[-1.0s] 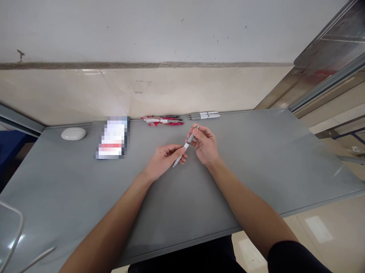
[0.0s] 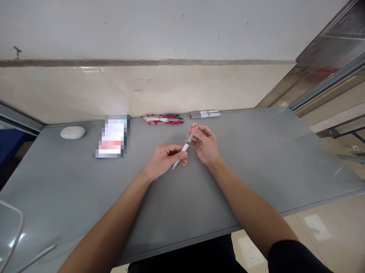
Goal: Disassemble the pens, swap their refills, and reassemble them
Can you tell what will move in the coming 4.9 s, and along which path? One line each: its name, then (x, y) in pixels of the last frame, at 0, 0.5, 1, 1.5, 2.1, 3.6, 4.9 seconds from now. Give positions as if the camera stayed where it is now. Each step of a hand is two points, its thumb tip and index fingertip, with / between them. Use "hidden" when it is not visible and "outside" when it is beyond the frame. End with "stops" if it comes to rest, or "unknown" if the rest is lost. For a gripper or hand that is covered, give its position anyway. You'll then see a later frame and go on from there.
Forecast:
white pen barrel: (180, 156) (180, 154) (181, 156) (182, 148) (181, 154) (177, 159) (171, 151)
gray pen grip with metal tip: (192, 135) (192, 134) (191, 136) (193, 134) (193, 135) (202, 120) (191, 121)
black ink refill: hidden hidden hidden hidden hidden (186, 139) (174, 131)
left hand: (188, 153)/(189, 154) (189, 154)/(189, 149) (189, 153)/(189, 159) (187, 150)/(188, 147) (188, 150)/(189, 153) (181, 149)/(185, 144) (172, 143)/(174, 136)
right hand: (193, 130)/(195, 129) (193, 129)/(196, 129) (192, 131)/(194, 131) (194, 128)/(198, 129) (195, 128)/(197, 129) (209, 113)/(206, 109) (190, 121)/(187, 121)

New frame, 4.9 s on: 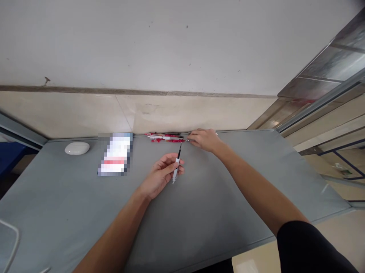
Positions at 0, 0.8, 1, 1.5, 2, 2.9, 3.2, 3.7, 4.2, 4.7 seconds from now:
white pen barrel: (176, 171) (175, 170) (175, 171) (178, 175) (181, 173) (171, 161) (169, 162) (172, 165) stops
black ink refill: (179, 152) (180, 152) (182, 153) (188, 159) (192, 159) (201, 160) (198, 164) (195, 166) stops
left hand: (177, 163)/(179, 157) (178, 163)/(178, 157) (180, 164)/(179, 157) (185, 169)/(184, 164) (185, 168)/(187, 165) (171, 157)/(173, 149) (169, 158)/(170, 151) (171, 161)/(171, 154) stops
right hand: (191, 140)/(189, 140) (191, 146)/(187, 142) (191, 151)/(187, 147) (192, 158)/(192, 154) (196, 156)/(197, 154) (204, 149)/(200, 147) (200, 153)/(195, 150) (197, 156)/(192, 154) (196, 155)/(191, 152) (193, 156)/(190, 153)

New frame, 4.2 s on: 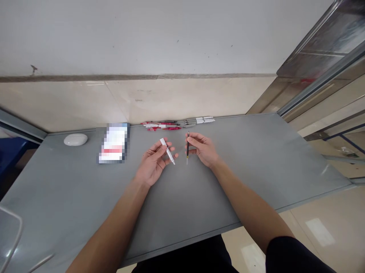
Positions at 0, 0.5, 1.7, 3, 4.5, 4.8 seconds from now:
left hand: (167, 146)/(167, 140) (165, 146)/(165, 140) (171, 147)/(165, 145) (163, 146)/(164, 138) (164, 146)/(163, 140) (163, 145)/(159, 141)

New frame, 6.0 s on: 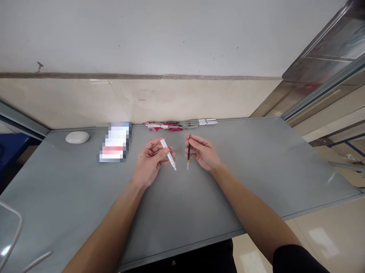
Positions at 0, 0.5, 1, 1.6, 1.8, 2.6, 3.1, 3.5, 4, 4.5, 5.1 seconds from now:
white pen barrel: (169, 154) (164, 152) (168, 153) (170, 155) (167, 154) (179, 147) (182, 151) (180, 152) (181, 150) (179, 148) (169, 149)
black ink refill: (189, 152) (188, 153) (190, 153) (189, 153) (189, 151) (198, 139) (197, 139) (192, 141) (188, 143) (186, 138) (166, 132)
left hand: (169, 149)/(165, 142) (163, 147)/(164, 138) (167, 149)/(168, 140) (170, 151)/(171, 142) (168, 149)/(168, 141) (185, 148)/(189, 150) (187, 152)/(191, 150) (184, 153)/(186, 157) (185, 151)/(185, 158) (183, 149)/(185, 150) (169, 143)/(172, 141)
right hand: (190, 141)/(186, 136) (191, 142)/(186, 140) (192, 142)/(187, 140) (189, 142)/(186, 140) (189, 142)/(188, 140) (208, 129)/(208, 128) (207, 130)/(207, 129) (198, 134)/(197, 134) (193, 137)/(194, 138) (190, 136)/(190, 135) (191, 126)/(188, 126)

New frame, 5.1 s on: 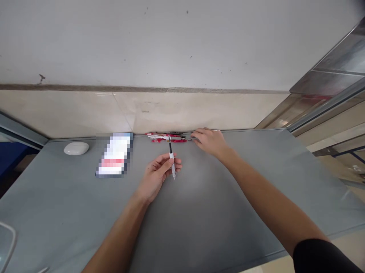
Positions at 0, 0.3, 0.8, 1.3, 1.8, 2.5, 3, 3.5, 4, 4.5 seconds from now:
white pen barrel: (173, 166) (173, 166) (172, 165) (172, 166) (172, 168) (175, 171) (184, 160) stops
gray pen grip with metal tip: (194, 139) (194, 139) (193, 139) (195, 151) (196, 158) (198, 158) (214, 146) stops
black ink refill: (171, 147) (171, 148) (170, 146) (168, 146) (170, 148) (179, 152) (194, 153) (196, 155) stops
left hand: (173, 159)/(177, 156) (174, 159)/(178, 156) (173, 159)/(177, 156) (172, 159)/(175, 156) (174, 160)/(177, 157) (180, 164)/(182, 160) (189, 164)/(188, 167) (188, 164)/(190, 163) stops
right hand: (196, 139)/(192, 138) (196, 138)/(193, 139) (197, 138)/(194, 140) (196, 146)/(194, 142) (198, 155)/(196, 152) (200, 155)/(197, 149) (217, 144)/(219, 142) (223, 143)/(224, 141) (221, 145)/(222, 143) (218, 146)/(220, 144)

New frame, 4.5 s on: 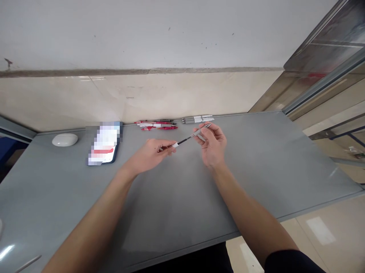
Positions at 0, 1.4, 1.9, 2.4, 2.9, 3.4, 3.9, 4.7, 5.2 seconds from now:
white pen barrel: (173, 146) (171, 158) (174, 161) (174, 164) (174, 158) (172, 160) (176, 152) (173, 163) (175, 154)
gray pen grip with metal tip: (201, 130) (186, 138) (190, 139) (191, 142) (189, 141) stops
left hand: (177, 149)/(180, 150) (180, 151)/(179, 161) (181, 151)/(185, 160) (182, 153)/(186, 163) (182, 153)/(181, 162) (180, 152)/(181, 162) (181, 153)/(182, 154) (181, 154)/(184, 162) (180, 153)/(182, 158)
right hand: (203, 128)/(206, 127) (187, 136)/(189, 134) (192, 136)/(193, 133) (193, 137)/(195, 135) (189, 135)/(192, 134) (190, 134)/(190, 135) (189, 134)/(191, 135) stops

